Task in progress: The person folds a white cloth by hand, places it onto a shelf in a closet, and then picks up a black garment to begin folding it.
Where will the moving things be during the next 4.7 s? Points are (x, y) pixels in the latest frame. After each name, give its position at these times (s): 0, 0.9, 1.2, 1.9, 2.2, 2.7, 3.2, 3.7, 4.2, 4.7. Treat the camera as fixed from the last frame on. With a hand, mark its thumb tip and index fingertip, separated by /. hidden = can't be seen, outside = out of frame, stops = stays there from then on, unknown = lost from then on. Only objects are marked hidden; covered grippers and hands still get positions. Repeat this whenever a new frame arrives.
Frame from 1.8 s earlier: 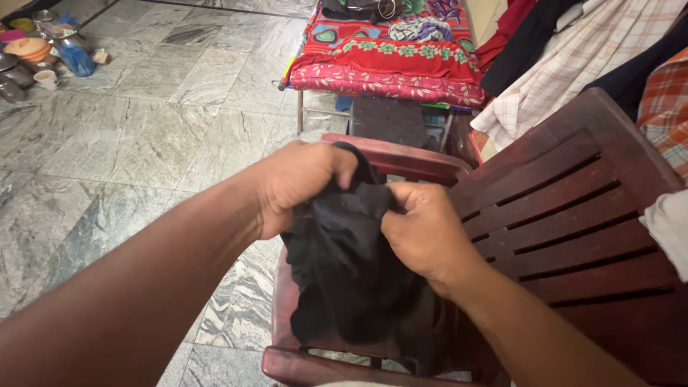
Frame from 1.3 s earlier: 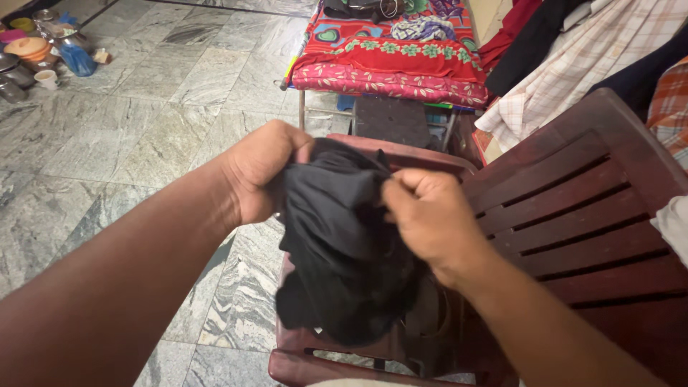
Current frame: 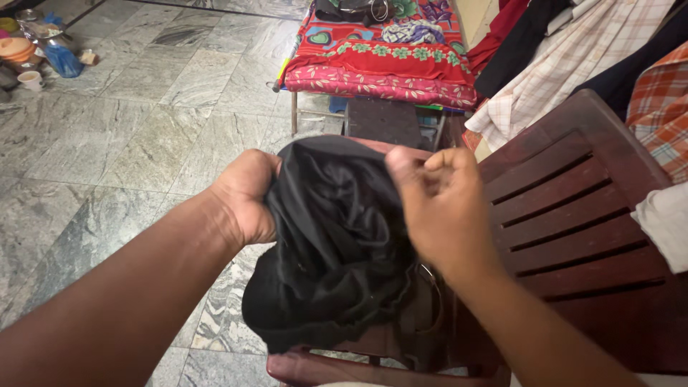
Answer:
black garment: (331, 239) (346, 211) (358, 215) (332, 221) (333, 214) (331, 209) (364, 214) (314, 216) (352, 207) (338, 213)
left hand: (296, 176)/(315, 169) (278, 158)/(313, 156) (291, 153)/(333, 196) (304, 154)/(333, 145) (325, 134)/(363, 136) (301, 100)/(349, 111) (331, 205)/(340, 201) (295, 116)/(334, 123) (355, 171)/(328, 152) (321, 135)/(349, 130)
right hand: (410, 154)/(409, 174) (444, 157)/(423, 149) (453, 156)/(436, 142) (463, 165)/(468, 140) (363, 207)/(339, 207) (371, 205)/(367, 212) (441, 104)/(396, 123) (379, 202)/(332, 173) (430, 140)/(415, 115) (427, 146)/(402, 162)

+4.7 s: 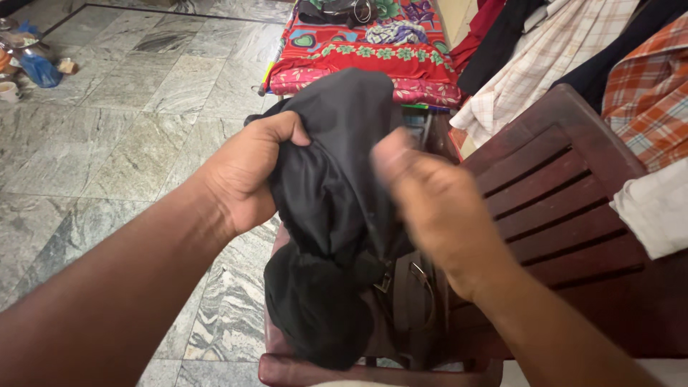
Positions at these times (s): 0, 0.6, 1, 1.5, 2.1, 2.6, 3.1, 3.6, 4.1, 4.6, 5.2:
black garment: (328, 215) (348, 197) (334, 207) (337, 200) (342, 206) (369, 203) (332, 226) (327, 227) (328, 212) (348, 237) (344, 251)
left hand: (308, 138)/(337, 133) (280, 104)/(298, 116) (354, 154)/(359, 143) (317, 163)/(338, 152) (291, 178)/(313, 180) (350, 202)/(343, 141) (318, 143)/(341, 138) (284, 137)/(304, 125) (247, 142)/(271, 131) (353, 156)/(359, 153) (394, 140)/(352, 163)
right hand: (414, 147)/(391, 163) (431, 107)/(383, 117) (386, 146)/(351, 135) (351, 207)/(344, 180) (431, 120)/(408, 122) (403, 93)/(379, 107) (389, 188)/(368, 202) (339, 182)/(361, 221) (393, 168)/(385, 174) (402, 110)/(395, 143) (423, 122)/(422, 112)

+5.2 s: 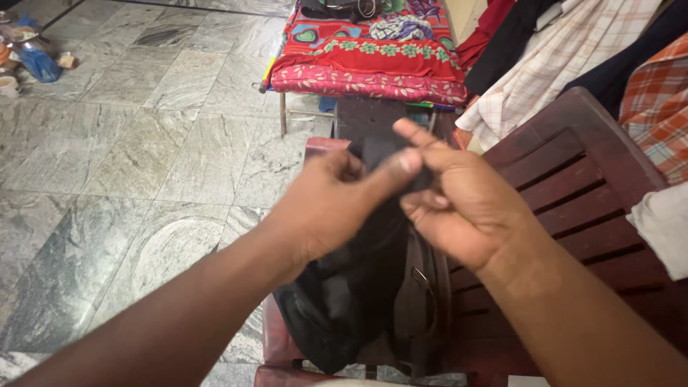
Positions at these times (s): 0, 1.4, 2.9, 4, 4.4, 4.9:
black garment: (346, 271) (344, 252) (354, 250) (353, 252) (355, 249) (357, 261)
left hand: (401, 155)/(356, 176) (323, 176)/(344, 154) (331, 159)/(352, 154) (362, 116)/(395, 141) (335, 130)/(365, 141) (365, 145)/(326, 184)
right hand: (432, 134)/(430, 123) (391, 238)/(402, 218) (418, 180)/(418, 194) (395, 208)/(374, 196) (407, 200)/(410, 208) (437, 156)/(430, 172)

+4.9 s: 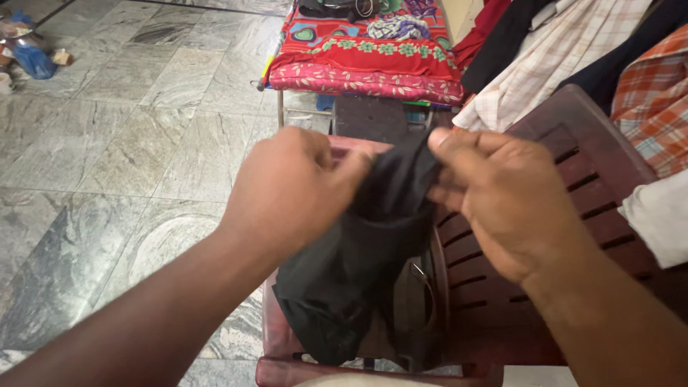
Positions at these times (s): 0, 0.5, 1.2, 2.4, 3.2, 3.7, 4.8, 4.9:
black garment: (353, 253) (375, 238) (357, 249) (359, 235) (361, 246) (354, 248) (360, 241) (350, 250)
left hand: (360, 139)/(322, 178) (359, 191)/(367, 191) (348, 133)/(370, 157) (319, 163)/(352, 158) (354, 175)/(353, 178) (372, 167)/(413, 157) (332, 171)/(348, 187) (332, 173)/(347, 182)
right hand: (430, 149)/(424, 166) (476, 132)/(449, 138) (435, 168)/(412, 173) (442, 178)/(405, 167) (447, 182)/(414, 172) (390, 213)/(423, 174) (457, 148)/(436, 156) (441, 158)/(418, 164)

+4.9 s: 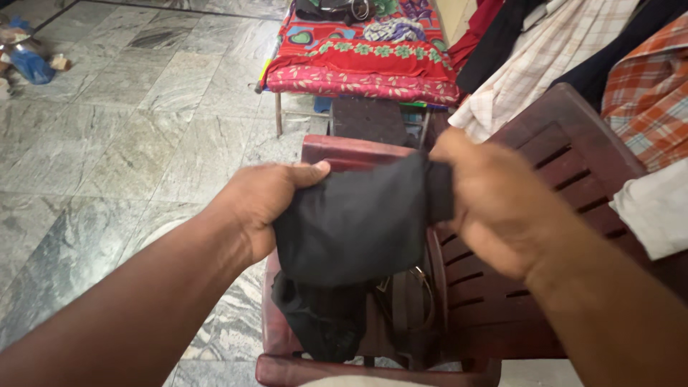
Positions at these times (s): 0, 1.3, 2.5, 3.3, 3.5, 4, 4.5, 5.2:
black garment: (346, 245) (347, 256) (373, 257) (364, 265) (367, 265) (371, 251) (353, 265) (350, 239)
left hand: (328, 169)/(343, 178) (396, 148)/(356, 154) (386, 169)/(386, 174) (398, 210)/(383, 221) (399, 231)/(384, 224) (392, 209)/(380, 207) (362, 197)/(360, 194) (328, 156)/(350, 156)
right hand: (435, 153)/(413, 159) (398, 145)/(386, 152) (418, 199)/(434, 197) (402, 237)/(400, 233) (421, 244)/(415, 240) (428, 206)/(430, 206) (410, 243)/(429, 222) (409, 214)/(419, 224)

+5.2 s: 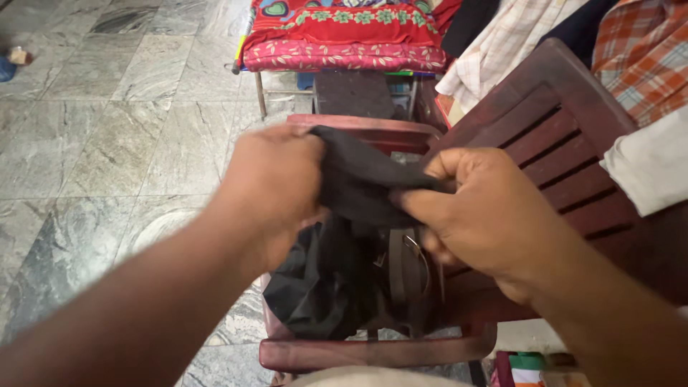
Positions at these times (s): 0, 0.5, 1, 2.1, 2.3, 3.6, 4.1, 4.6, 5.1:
black garment: (342, 228) (347, 246) (367, 257) (351, 223) (340, 237) (309, 246) (348, 244) (307, 240) (375, 232)
left hand: (312, 144)/(336, 142) (320, 156)/(339, 163) (382, 121)/(390, 127) (349, 110)/(365, 99) (358, 152)/(382, 176) (285, 126)/(309, 150) (329, 192)/(334, 187) (271, 93)/(304, 116) (357, 220)/(339, 186)
right hand: (400, 197)/(411, 207) (422, 199)/(451, 207) (403, 194)/(402, 187) (364, 165)/(346, 201) (398, 89)/(362, 123) (355, 183)/(333, 191) (417, 105)/(375, 119) (345, 184)/(332, 200) (414, 111)/(400, 108)

